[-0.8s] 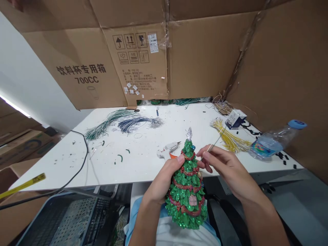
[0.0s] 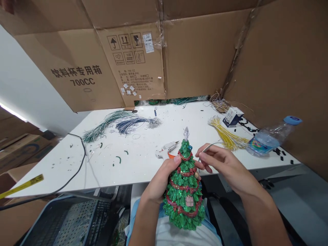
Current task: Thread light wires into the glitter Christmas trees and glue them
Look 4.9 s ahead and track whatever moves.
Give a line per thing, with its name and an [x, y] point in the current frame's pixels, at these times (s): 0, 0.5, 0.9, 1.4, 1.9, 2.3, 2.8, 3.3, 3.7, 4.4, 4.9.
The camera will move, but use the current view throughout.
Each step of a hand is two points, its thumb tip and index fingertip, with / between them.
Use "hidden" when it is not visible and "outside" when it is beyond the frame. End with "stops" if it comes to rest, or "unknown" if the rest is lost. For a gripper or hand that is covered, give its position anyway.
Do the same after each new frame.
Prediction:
green glitter Christmas tree: [184, 185] [186, 183] [191, 180] [191, 180] [192, 180] [191, 179] [189, 176] [188, 173] [189, 171] [188, 169] [188, 168]
green and white light wire: [218, 142] [233, 142] [237, 156] [241, 174] [241, 173] [229, 185] [222, 196] [225, 197] [229, 192] [237, 177] [237, 176]
left hand: [181, 153]/[202, 170] [187, 155]/[202, 170] [196, 158]/[200, 169] [196, 158]/[201, 168] [199, 161]/[195, 174] [199, 160]/[198, 169] [197, 160]/[197, 166] [197, 161]/[193, 163] stops
right hand: [199, 152]/[198, 158] [210, 148]/[210, 153] [212, 156]/[214, 157] [203, 162]/[205, 161] [203, 161]/[208, 161] [205, 159]/[205, 161] [204, 162]/[202, 163] [205, 161]/[199, 164] [204, 160]/[200, 162] [200, 159]/[200, 160] [202, 163]/[203, 160]

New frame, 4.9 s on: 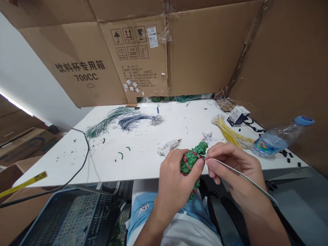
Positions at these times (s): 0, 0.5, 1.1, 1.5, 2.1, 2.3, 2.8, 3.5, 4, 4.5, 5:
green and white light wire: [245, 177] [248, 175] [253, 179] [254, 179] [250, 183] [248, 183] [244, 175] [245, 181] stops
left hand: [200, 158]/[196, 159] [199, 158]/[194, 158] [199, 158]/[192, 155] [199, 157]/[192, 155] [200, 158]/[192, 154] [199, 158]/[192, 154] [199, 160]/[195, 155] [198, 159]/[193, 154] stops
right hand: [206, 162]/[209, 158] [206, 159]/[207, 157] [207, 155]/[212, 162] [207, 152]/[211, 157] [207, 152]/[211, 158] [205, 154]/[208, 158] [204, 158]/[206, 161] [207, 157]/[212, 166] [208, 156]/[211, 161] [207, 158]/[210, 164] [207, 156]/[211, 165]

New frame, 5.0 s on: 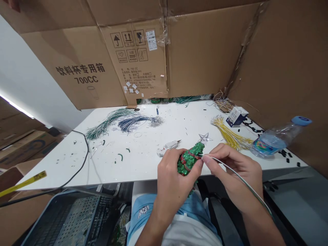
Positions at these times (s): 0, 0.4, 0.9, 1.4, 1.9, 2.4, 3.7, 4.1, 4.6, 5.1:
green and white light wire: [242, 179] [242, 181] [242, 179] [242, 182] [234, 187] [232, 194] [238, 189] [233, 195] [231, 198] [250, 207]
right hand: [204, 157]/[209, 166] [204, 156]/[209, 165] [206, 156]/[209, 164] [205, 156]/[208, 163] [200, 165]/[198, 162] [203, 163]/[197, 160] [203, 165]/[207, 168] [208, 160]/[208, 165] [208, 158]/[204, 162] [214, 161]/[212, 168]

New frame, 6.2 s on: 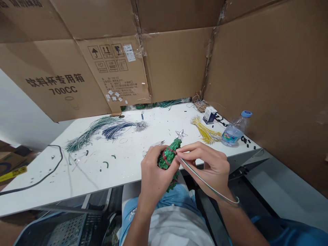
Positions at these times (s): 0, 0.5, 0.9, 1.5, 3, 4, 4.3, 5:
green glitter Christmas tree: [168, 158] [169, 157] [171, 157] [169, 161] [170, 164] [171, 164] [170, 163] [169, 164]
green and white light wire: [207, 184] [207, 193] [201, 203] [175, 196] [190, 200] [201, 200] [204, 192] [205, 194]
left hand: [175, 155]/[172, 152] [175, 155]/[174, 151] [181, 153]/[176, 151] [180, 158]/[170, 156] [182, 161]/[171, 160] stops
right hand: [180, 158]/[179, 163] [182, 158]/[175, 158] [189, 152]/[184, 154] [190, 160]/[185, 165] [192, 161]/[187, 169] [190, 163]/[191, 169] [188, 162]/[190, 168] [187, 167]/[188, 165]

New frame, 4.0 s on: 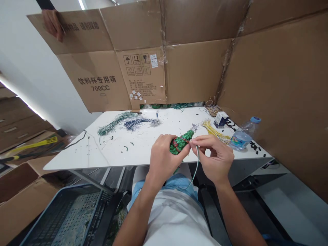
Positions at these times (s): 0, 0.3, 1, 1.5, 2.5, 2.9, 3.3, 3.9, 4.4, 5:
green and white light wire: [197, 166] [200, 162] [201, 163] [207, 163] [200, 162] [193, 168] [190, 163] [197, 158] [200, 162] [221, 182]

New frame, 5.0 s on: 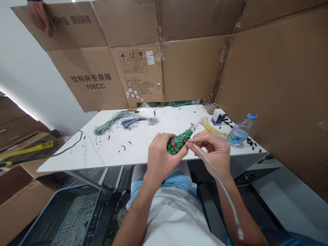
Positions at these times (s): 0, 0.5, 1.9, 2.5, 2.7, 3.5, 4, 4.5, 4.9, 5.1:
green and white light wire: [219, 179] [222, 174] [217, 165] [220, 156] [218, 155] [212, 156] [216, 148] [209, 145] stops
right hand: [188, 144]/[189, 144] [188, 143]/[189, 143] [190, 144]/[192, 143] stops

